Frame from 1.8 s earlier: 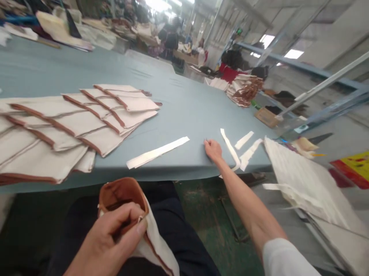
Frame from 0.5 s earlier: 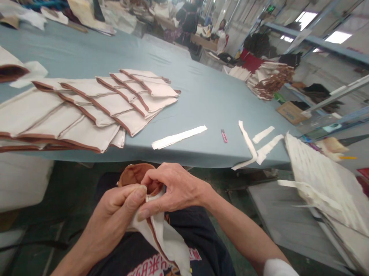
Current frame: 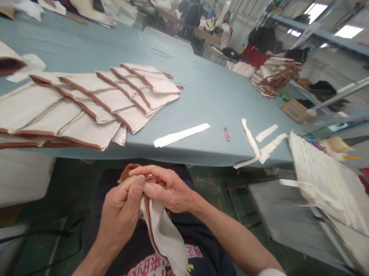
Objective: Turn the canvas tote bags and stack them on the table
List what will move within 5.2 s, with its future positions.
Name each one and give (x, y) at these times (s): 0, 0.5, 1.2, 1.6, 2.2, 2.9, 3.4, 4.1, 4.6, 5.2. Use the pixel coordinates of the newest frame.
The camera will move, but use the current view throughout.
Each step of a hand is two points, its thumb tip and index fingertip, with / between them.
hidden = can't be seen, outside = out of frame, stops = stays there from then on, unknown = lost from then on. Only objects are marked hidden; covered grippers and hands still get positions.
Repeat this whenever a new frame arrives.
cream canvas tote bag with brown trim: (156, 219) (153, 214) (146, 198) (148, 193) (157, 182) (157, 182) (157, 182) (151, 183) (169, 194) (167, 194)
white fabric strip: (182, 134) (182, 134) (182, 134) (184, 131) (188, 130) (206, 119) (205, 121) (203, 130) (184, 165) (177, 174)
right hand: (136, 193)/(127, 180) (138, 186)/(131, 175) (155, 146)/(159, 144) (163, 136)/(163, 143) (166, 131)/(168, 138) (226, 107)/(223, 110) unknown

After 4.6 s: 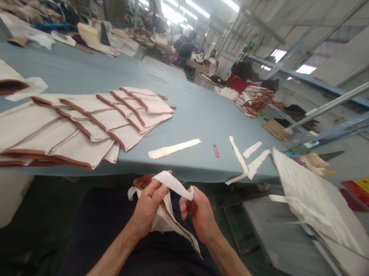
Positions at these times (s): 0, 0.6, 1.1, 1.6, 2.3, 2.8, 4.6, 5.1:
cream canvas tote bag with brown trim: (160, 215) (157, 216) (154, 224) (145, 220) (131, 221) (134, 223) stops
white fabric strip: (174, 183) (166, 193) (167, 190) (157, 190) (150, 198) (157, 193) (157, 202) (158, 201)
left hand: (169, 186)/(171, 177) (168, 188)/(166, 192) (169, 207)/(172, 219) (161, 208)/(163, 220) (147, 210)/(138, 230) (145, 210)/(139, 225) unknown
right hand: (191, 185)/(185, 205) (182, 200)/(177, 216) (159, 194)/(156, 200) (156, 188)/(150, 199) (149, 196)/(149, 210) (157, 191)/(160, 205) (146, 197)/(151, 207) (147, 197)/(153, 206)

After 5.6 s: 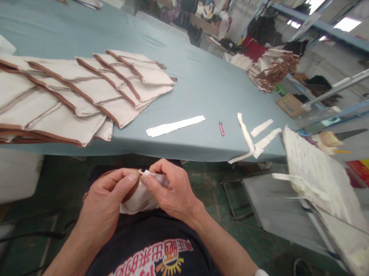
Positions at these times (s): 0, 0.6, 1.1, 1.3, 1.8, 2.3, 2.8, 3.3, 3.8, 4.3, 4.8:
white fabric strip: (156, 179) (154, 175) (153, 180) (152, 179) (151, 192) (151, 196) (152, 192) (151, 194) stops
right hand: (141, 177)/(150, 183) (139, 176)/(147, 176) (131, 183)/(147, 182) (129, 180)/(148, 180) (136, 183)/(150, 183) (141, 182)/(153, 183) (145, 172)/(153, 183) (136, 181)/(150, 182) (134, 182)/(151, 184) (135, 179)/(148, 186) (141, 171)/(149, 184)

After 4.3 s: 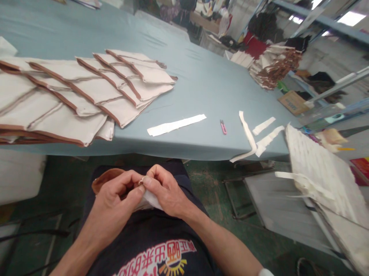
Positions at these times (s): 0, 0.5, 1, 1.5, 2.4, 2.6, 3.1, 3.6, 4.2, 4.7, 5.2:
cream canvas tote bag with brown trim: (143, 199) (143, 202) (145, 197) (148, 197) (139, 193) (139, 196) (140, 198) (143, 189) (155, 214) (160, 215) (164, 217)
white fabric strip: (152, 198) (152, 196) (154, 194) (156, 196) (147, 193) (146, 196) (150, 193) (152, 215) (154, 228) (151, 219) (154, 218)
left hand: (146, 184)/(146, 196) (147, 181)/(142, 194) (147, 185)/(145, 194) (150, 187)/(149, 194) (144, 179)/(135, 193) (148, 176)/(135, 192) (151, 183)/(143, 192) (145, 173)/(136, 183) (146, 198)/(137, 213) (146, 184)/(142, 197) (155, 181)/(147, 191)
right hand: (138, 178)/(151, 185) (143, 170)/(152, 183) (145, 168)/(154, 184) (147, 188)/(157, 187) (135, 200)/(144, 188) (134, 195)/(143, 189) (141, 190)/(148, 189) (153, 218)/(166, 226) (121, 227)/(122, 174) (127, 218)/(148, 198) (138, 210)/(160, 194)

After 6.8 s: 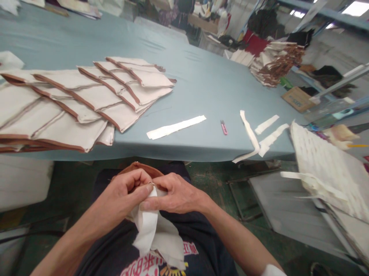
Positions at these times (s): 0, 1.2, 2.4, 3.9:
white fabric strip: (147, 222) (146, 226) (142, 227) (140, 229)
left hand: (155, 185)/(144, 196) (154, 185)/(142, 197) (153, 187)/(139, 198) (151, 191)/(133, 203)
right hand: (132, 214)/(159, 200) (130, 215)/(161, 201) (132, 207)/(156, 205) (128, 214)/(151, 208)

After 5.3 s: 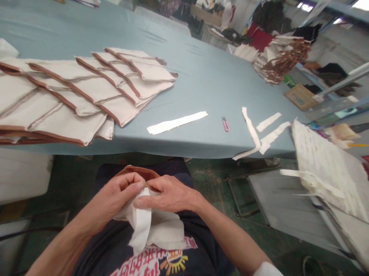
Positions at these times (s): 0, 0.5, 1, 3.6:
cream canvas tote bag with brown trim: (155, 215) (161, 219) (162, 221) (165, 223)
white fabric strip: (141, 222) (151, 238) (152, 237) (155, 236)
right hand: (130, 206)/(153, 202) (132, 225)/(166, 201) (134, 222)/(166, 204) (143, 200)/(158, 205)

